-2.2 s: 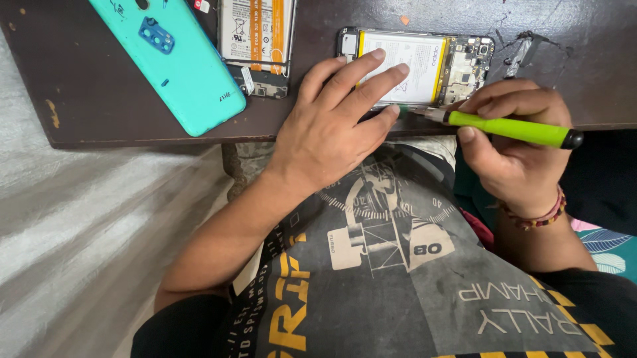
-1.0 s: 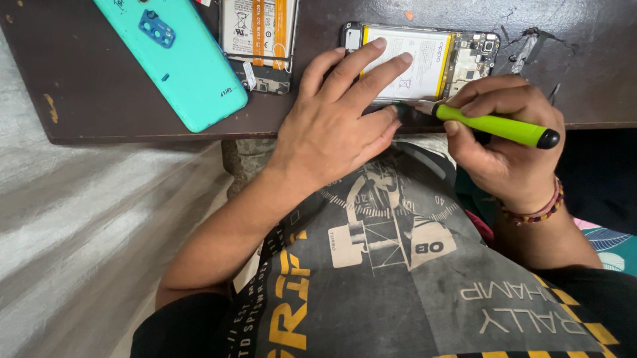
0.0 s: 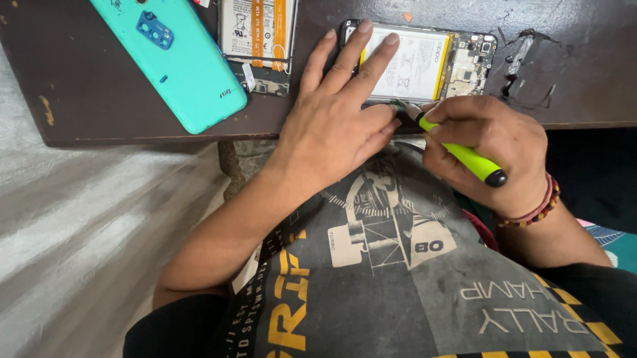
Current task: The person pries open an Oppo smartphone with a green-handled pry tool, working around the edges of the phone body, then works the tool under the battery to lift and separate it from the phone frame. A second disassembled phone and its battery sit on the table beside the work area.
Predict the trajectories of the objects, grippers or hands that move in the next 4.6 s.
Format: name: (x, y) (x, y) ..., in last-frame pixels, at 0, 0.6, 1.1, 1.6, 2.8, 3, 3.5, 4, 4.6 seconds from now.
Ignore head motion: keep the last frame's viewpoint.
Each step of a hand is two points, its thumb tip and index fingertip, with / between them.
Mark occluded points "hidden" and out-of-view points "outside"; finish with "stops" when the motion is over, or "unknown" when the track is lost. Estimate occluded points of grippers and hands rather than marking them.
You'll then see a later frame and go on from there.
green-handled pry tool: (454, 146) (459, 139) (482, 79) (459, 125) (469, 122) (509, 92) (489, 100) (501, 115) (484, 115)
left hand: (391, 133)/(379, 121) (389, 130)/(378, 121) (390, 131)/(379, 122) (388, 134)/(379, 123) (387, 131)/(377, 122) (393, 128)/(383, 117) (385, 122)/(383, 115) (392, 114)/(392, 67) (389, 110)/(393, 36)
right hand: (424, 144)/(439, 134) (425, 129)/(442, 124) (446, 90)/(471, 69) (421, 120)/(440, 114) (433, 123)/(461, 108) (484, 95)/(508, 80) (468, 107)/(491, 92) (466, 114)/(498, 98) (447, 115)/(473, 103)

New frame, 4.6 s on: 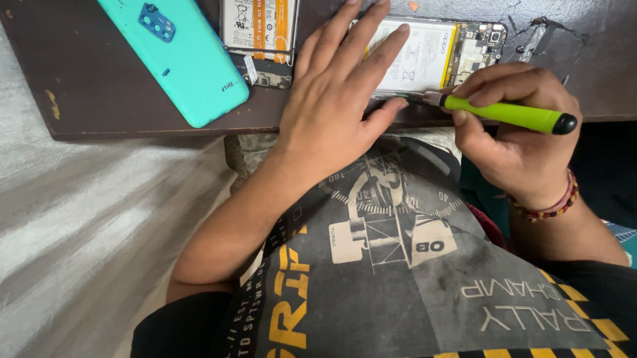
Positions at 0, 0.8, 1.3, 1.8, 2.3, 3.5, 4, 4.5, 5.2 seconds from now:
green-handled pry tool: (493, 109) (442, 161) (458, 152) (452, 147) (419, 157) (496, 117) (448, 165) (490, 131) (433, 161)
left hand: (396, 105)/(400, 29) (393, 101)/(389, 8) (392, 102)/(386, 7) (391, 103)/(388, 7) (381, 101)/(384, 7) (386, 99)/(389, 12) stops
right hand: (454, 110)/(481, 97) (421, 147)/(429, 148) (428, 138)/(440, 133) (426, 138)/(433, 134) (397, 152)/(403, 151) (456, 117)/(474, 108) (429, 148)/(428, 145) (451, 132)/(453, 119) (417, 153)/(415, 150)

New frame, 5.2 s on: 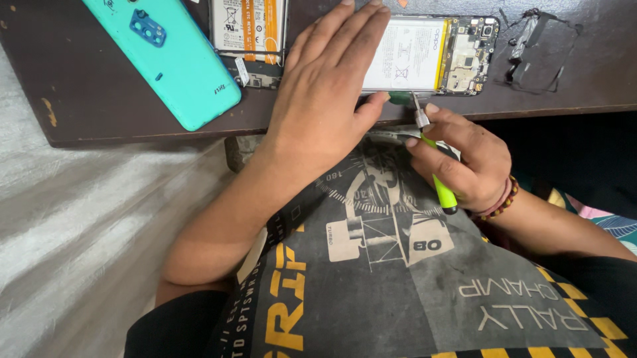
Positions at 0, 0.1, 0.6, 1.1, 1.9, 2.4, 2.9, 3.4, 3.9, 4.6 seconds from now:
green-handled pry tool: (432, 155) (432, 155) (459, 152) (468, 128) (416, 154) (421, 153) (411, 156) (400, 157) (399, 153) (419, 151)
left hand: (379, 96)/(382, 9) (379, 96)/(382, 9) (380, 95)/(381, 8) (381, 97)/(381, 6) (376, 101)/outside (369, 94)/outside (367, 95)/outside (358, 94)/(369, 4) (357, 92)/(372, 1) (357, 93)/outside
right hand: (417, 147)/(414, 145) (414, 147)/(412, 146) (431, 139)/(434, 131) (426, 119)/(437, 110) (399, 146)/(392, 136) (402, 137)/(394, 128) (392, 148)/(387, 137) (384, 146)/(375, 145) (384, 145)/(378, 141) (393, 140)/(385, 131)

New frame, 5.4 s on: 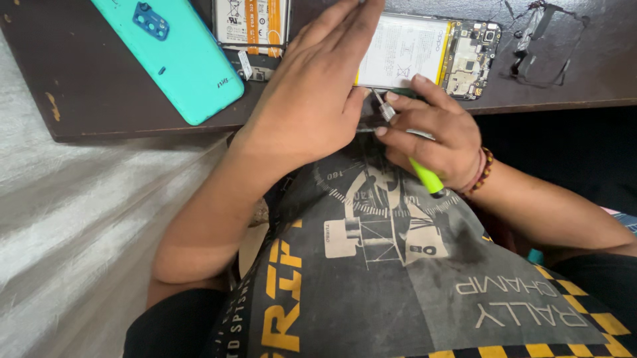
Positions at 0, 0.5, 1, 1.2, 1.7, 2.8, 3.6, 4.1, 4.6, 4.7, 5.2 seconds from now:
green-handled pry tool: (408, 148) (425, 144) (424, 141) (459, 156) (472, 129) (425, 159) (412, 151) (413, 148) (436, 152) (432, 151) (406, 152)
left hand: (359, 86)/outside (352, 88)/outside (353, 84)/outside (354, 85)/outside (365, 90)/outside (383, 96)/outside (378, 95)/(375, 2) (375, 90)/(375, 1) (364, 89)/outside stops
right hand: (391, 137)/(383, 132) (398, 133)/(388, 128) (398, 137)/(391, 128) (422, 139)/(421, 132) (432, 124)/(431, 112) (403, 142)/(398, 134) (404, 137)/(391, 138) (404, 135)/(392, 137) (408, 135)/(400, 133) (405, 135)/(397, 133) (394, 137)/(381, 136)

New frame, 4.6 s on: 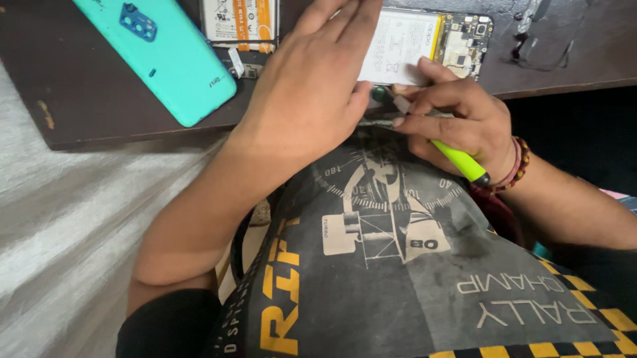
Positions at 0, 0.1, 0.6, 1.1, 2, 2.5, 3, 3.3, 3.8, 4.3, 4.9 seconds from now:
green-handled pry tool: (438, 143) (433, 142) (407, 145) (422, 146) (403, 137) (401, 135) (414, 143) (464, 152) (490, 128) (503, 102) (468, 143)
right hand: (408, 127)/(400, 126) (406, 128)/(397, 126) (394, 130)/(381, 129) (397, 125)/(386, 123) (394, 121)/(378, 127) (393, 119)/(378, 125) (397, 130)/(389, 128) (423, 140)/(426, 131) (449, 116)/(445, 111) (452, 106)/(443, 94) (427, 126)/(422, 123)

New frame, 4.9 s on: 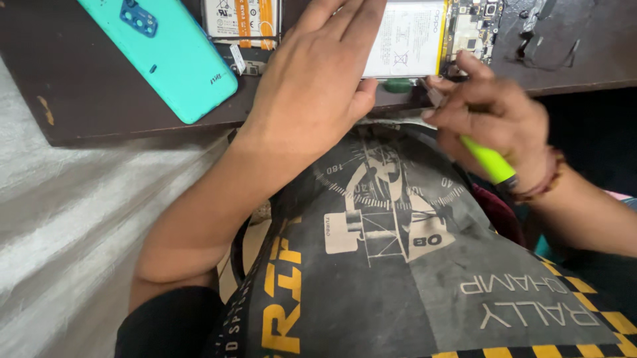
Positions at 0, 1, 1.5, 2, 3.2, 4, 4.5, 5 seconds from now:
green-handled pry tool: (471, 142) (450, 144) (532, 127) (553, 90) (477, 126) (469, 113) (465, 115) (473, 114)
opened Oppo phone with white and yellow battery: (417, 38) (414, 38) (410, 44) (407, 46) (407, 12) (407, 18) stops
left hand: (367, 79)/outside (365, 77)/outside (362, 82)/outside (353, 85)/outside (393, 16)/outside (404, 33)/outside (411, 35)/outside (413, 35)/outside
right hand: (429, 125)/(425, 121) (425, 120)/(416, 123) (479, 112)/(501, 93) (514, 68)/(535, 48) (450, 112)/(462, 100) (440, 99)/(461, 99) (438, 95)/(458, 97) (442, 94)/(465, 96)

